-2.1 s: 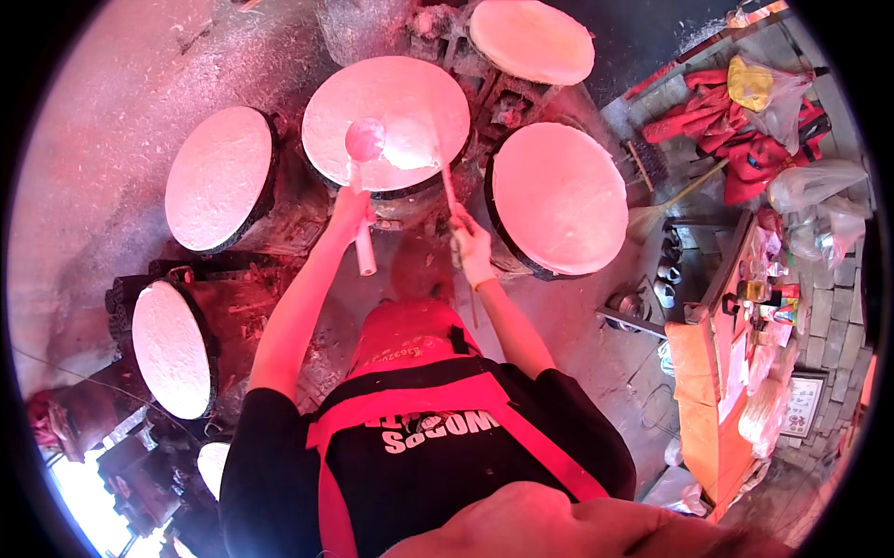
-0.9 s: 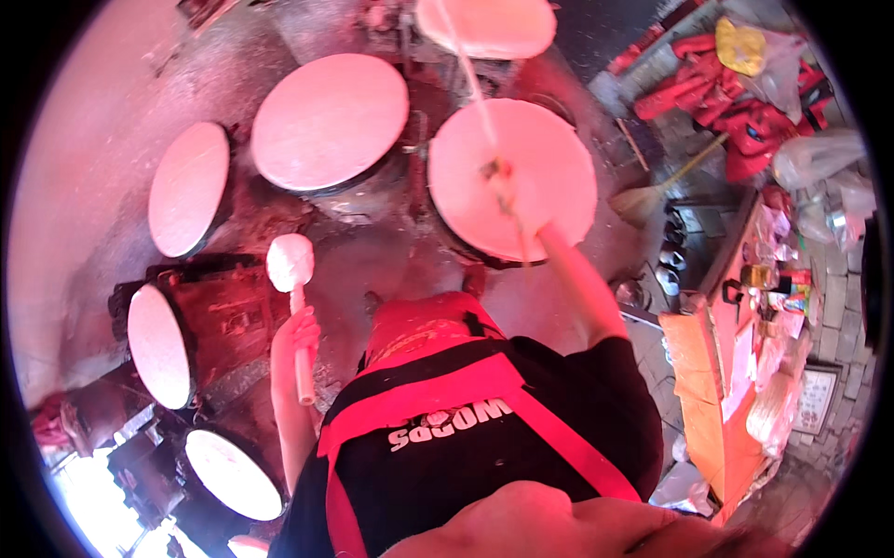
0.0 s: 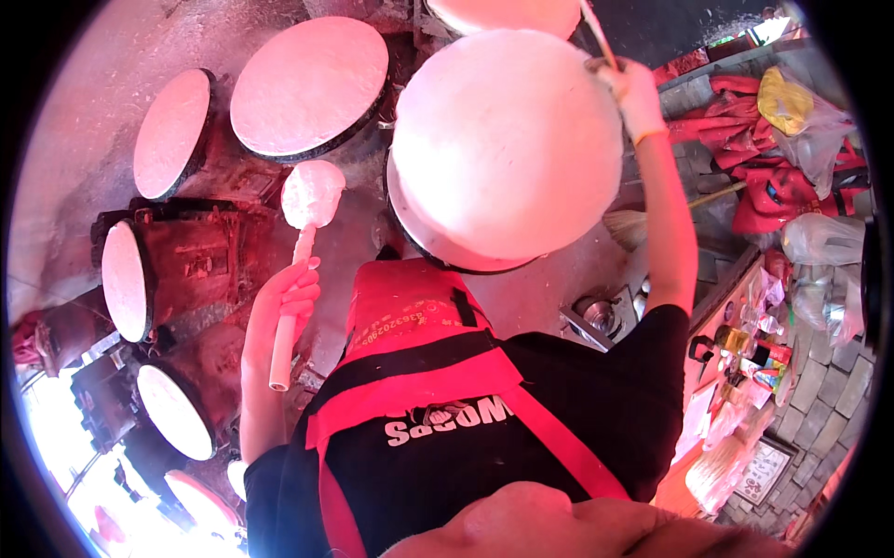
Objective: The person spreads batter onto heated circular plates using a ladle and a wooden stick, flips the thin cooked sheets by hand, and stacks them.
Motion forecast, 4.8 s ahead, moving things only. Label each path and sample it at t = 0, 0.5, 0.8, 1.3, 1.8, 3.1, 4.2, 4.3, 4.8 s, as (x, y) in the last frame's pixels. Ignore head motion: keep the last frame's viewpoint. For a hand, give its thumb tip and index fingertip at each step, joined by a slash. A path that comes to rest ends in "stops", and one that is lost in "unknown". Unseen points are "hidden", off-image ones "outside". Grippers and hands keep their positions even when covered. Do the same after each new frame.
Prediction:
ladle with wooden handle: (300, 254) (290, 119) (282, 102) (400, 125) (506, 193) (333, 324) (377, 403) (380, 411) (375, 419)
long flat wooden spreading stick: (601, 39) outside (441, 18) (496, 113) (569, 266) (516, 226) (549, 182) (502, 193) (511, 240)
thin round cooked sheet: (506, 146) outside outside (512, 9) stops
left hand: (295, 264)/(313, 258) (286, 131)/(296, 132) (278, 112)/(290, 114) (402, 148)/(408, 141) (516, 198)/(513, 187) (342, 320)/(340, 326) (387, 392)/(390, 389) (395, 404)/(397, 399) (389, 417)/(389, 410)
right hand: (595, 67)/(593, 64) (533, 1)/outside (478, 31)/(480, 19) (565, 223)/(560, 186) (565, 312)/(574, 292) (506, 245)/(514, 230) (550, 196)/(539, 186) (547, 214)/(530, 201) (570, 271)/(553, 257)

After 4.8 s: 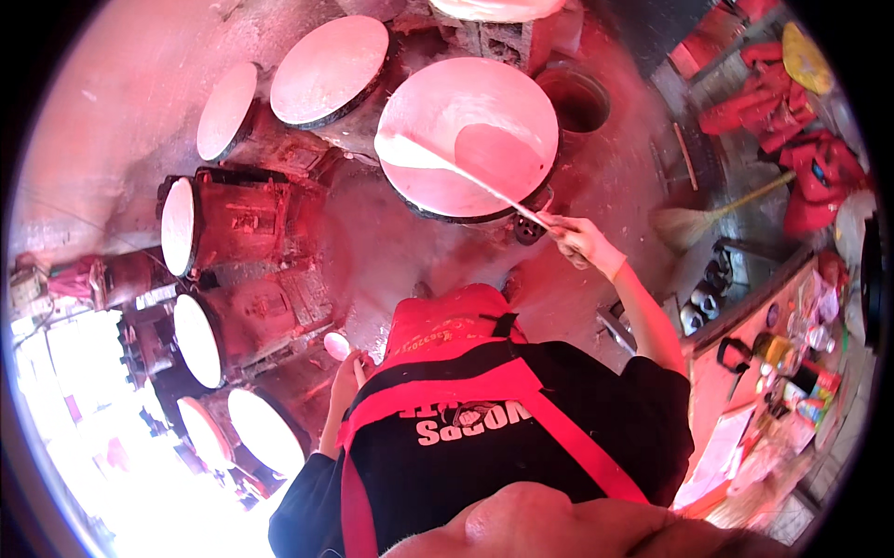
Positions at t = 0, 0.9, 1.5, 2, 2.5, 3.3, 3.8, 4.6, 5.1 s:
ladle with wooden handle: (351, 360) (290, 323) (305, 310) (333, 303) (368, 291) (354, 274) (369, 271) (419, 202) (345, 250)
long flat wooden spreading stick: (489, 188) (386, 126) (439, 203) (483, 216) (458, 211) (499, 215) (499, 206) (469, 213) (519, 228)
left hand: (364, 361)/(367, 356) (299, 329)/(304, 328) (313, 320)/(319, 317) (341, 313)/(349, 310) (378, 301)/(387, 299) (368, 286)/(373, 284) (374, 285)/(376, 286) (431, 211)/(433, 207) (351, 256)/(357, 256)
right hand: (553, 224)/(538, 210) (376, 138)/(388, 130) (428, 202)/(439, 191) (478, 226)/(476, 219) (480, 236)/(476, 221) (495, 218)/(501, 203) (497, 209)/(503, 197) (479, 247)/(481, 230) (501, 261)/(511, 241)

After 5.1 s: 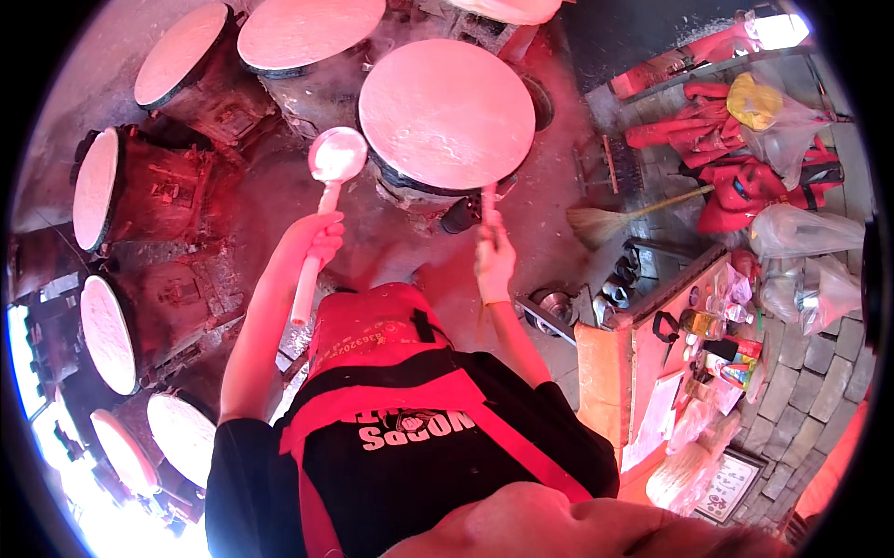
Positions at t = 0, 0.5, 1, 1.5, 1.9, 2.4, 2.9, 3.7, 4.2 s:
ladle with wooden handle: (326, 209) (188, 289) (138, 366) (103, 359) (103, 363) (154, 417) (193, 455) (168, 427) (126, 345)
long flat wooden spreading stick: (489, 206) (231, 159) (87, 206) (89, 141) (63, 184) hidden (121, 469) (121, 401) (133, 333)
thin round cooked sheet: (182, 54) (182, 54) (182, 54) (182, 54) (111, 188) (31, 336) (84, 477) (106, 462) (106, 462)
left hand: (335, 215)/(338, 217) (195, 288)/(198, 290) (141, 362)/(140, 356) (106, 363)/(103, 352) (105, 367)/(101, 355) (153, 413)/(152, 408) (189, 452)/(189, 448) (164, 425)/(167, 412) (127, 351)/(126, 334)
right hand: (469, 237)/(479, 218) (256, 218)/(262, 207) (111, 190)/(117, 183) (101, 132)/(106, 127) (85, 153)/(88, 147) unknown

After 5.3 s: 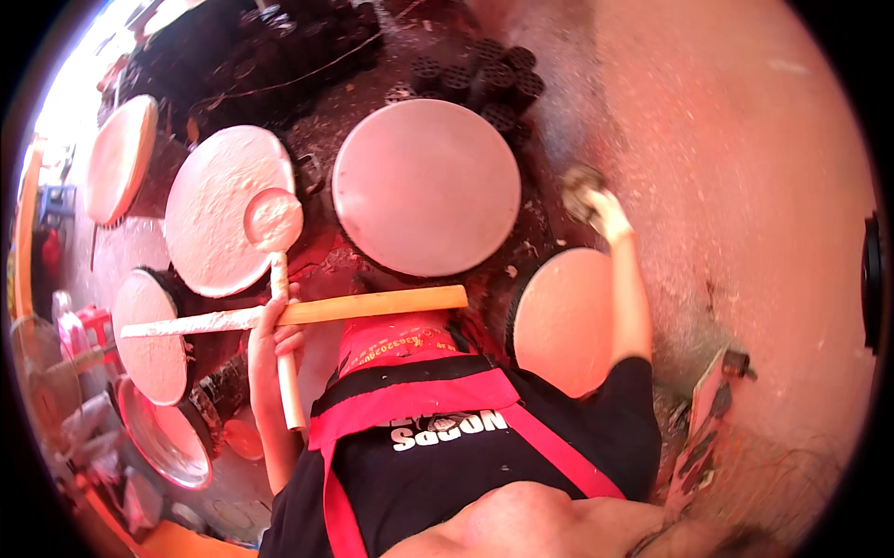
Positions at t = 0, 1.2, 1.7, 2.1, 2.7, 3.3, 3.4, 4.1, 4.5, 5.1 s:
ladle with wooden handle: (279, 293) (227, 273) (271, 309) (322, 354) (284, 403) (194, 425) (196, 426) (177, 387) (184, 373) (132, 438)
long flat wooden spreading stick: (296, 312) (225, 300) (270, 333) (339, 365) (286, 414) (172, 362) (161, 356) (170, 372) (183, 374) (160, 401)
dark wiping pad: (581, 191) (383, 268) (506, 156) (694, 350) hidden hidden hidden hidden hidden hidden
left hand: (274, 299)/(292, 287) (228, 283)/(241, 273) (270, 317)/(283, 308) (309, 354)/(333, 352) (280, 405)/(292, 401) (192, 422)/(195, 422) (193, 423)/(195, 422) (174, 384)/(174, 386) (187, 375)/(186, 375) (131, 435)/(133, 436)
right hand: (588, 198)/(580, 191) (397, 254)/(393, 275) (545, 161)/(530, 143) (701, 358)/(697, 361) (359, 386)/(330, 363) (166, 362)/(168, 352) (157, 359)/(160, 349) (174, 379)/(176, 368) (184, 378)/(185, 366) (182, 391)/(161, 388)

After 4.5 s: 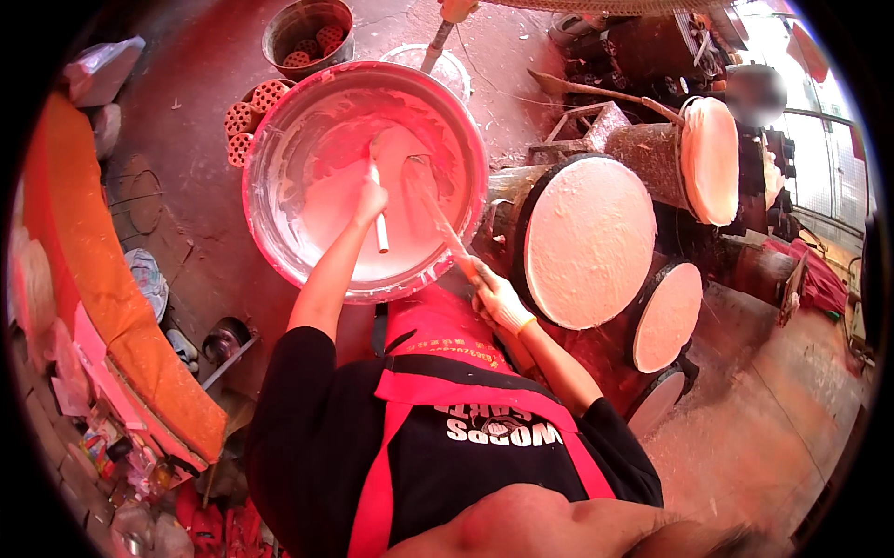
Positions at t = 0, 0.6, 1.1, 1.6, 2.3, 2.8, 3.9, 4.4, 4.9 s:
ladle with wooden handle: (377, 181) (353, 250) (261, 416) (493, 407) (673, 442) (657, 418) (663, 392) (641, 412) (613, 408)
long flat wooden spreading stick: (464, 261) (458, 281) (423, 352) (603, 382) (658, 461) (623, 434) (641, 427) (650, 414) (650, 416)
left hand: (378, 189)/(374, 184) (362, 249)/(359, 250) (271, 409)/(281, 406) (495, 408)/(491, 412) (668, 448)/(674, 440) (656, 418)/(659, 417) (656, 397)/(654, 393) (635, 418)/(632, 419) (612, 412)/(608, 411)
right hand: (477, 280)/(475, 260) (498, 321)/(493, 288) (473, 377)/(449, 339) (559, 431)/(568, 417) (630, 471)/(643, 471) (615, 435)/(621, 435) (636, 430)/(639, 427) (647, 418)/(649, 412) (644, 422)/(646, 415)

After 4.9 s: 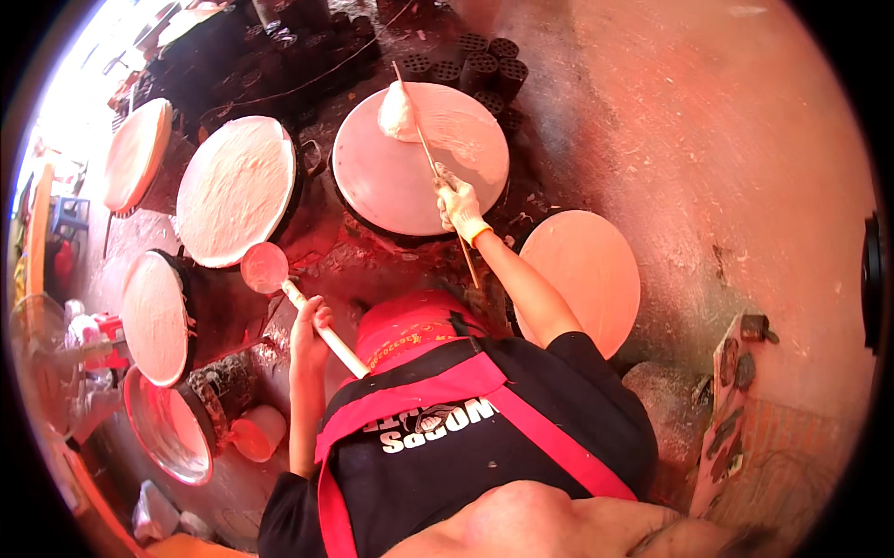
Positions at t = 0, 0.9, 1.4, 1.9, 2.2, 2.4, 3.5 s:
ladle with wooden handle: (300, 303) (314, 361) (285, 306) (235, 362) (230, 378) (242, 368) (314, 324)
long flat wooden spreading stick: (434, 170) (463, 165) (440, 232) (332, 183) (343, 214) (386, 237) (469, 219)
left hand: (317, 299)/(314, 305) (325, 353)/(330, 355) (297, 306)/(301, 307) (244, 370)/(254, 368) (241, 381)/(247, 379) (253, 371)/(256, 368) (331, 330)/(337, 332)
right hand: (439, 185)/(436, 176) (471, 178)/(458, 172) (470, 266)/(463, 252) (325, 187)/(328, 180) (339, 214)/(348, 202) (385, 241)/(386, 234) (471, 229)/(468, 218)

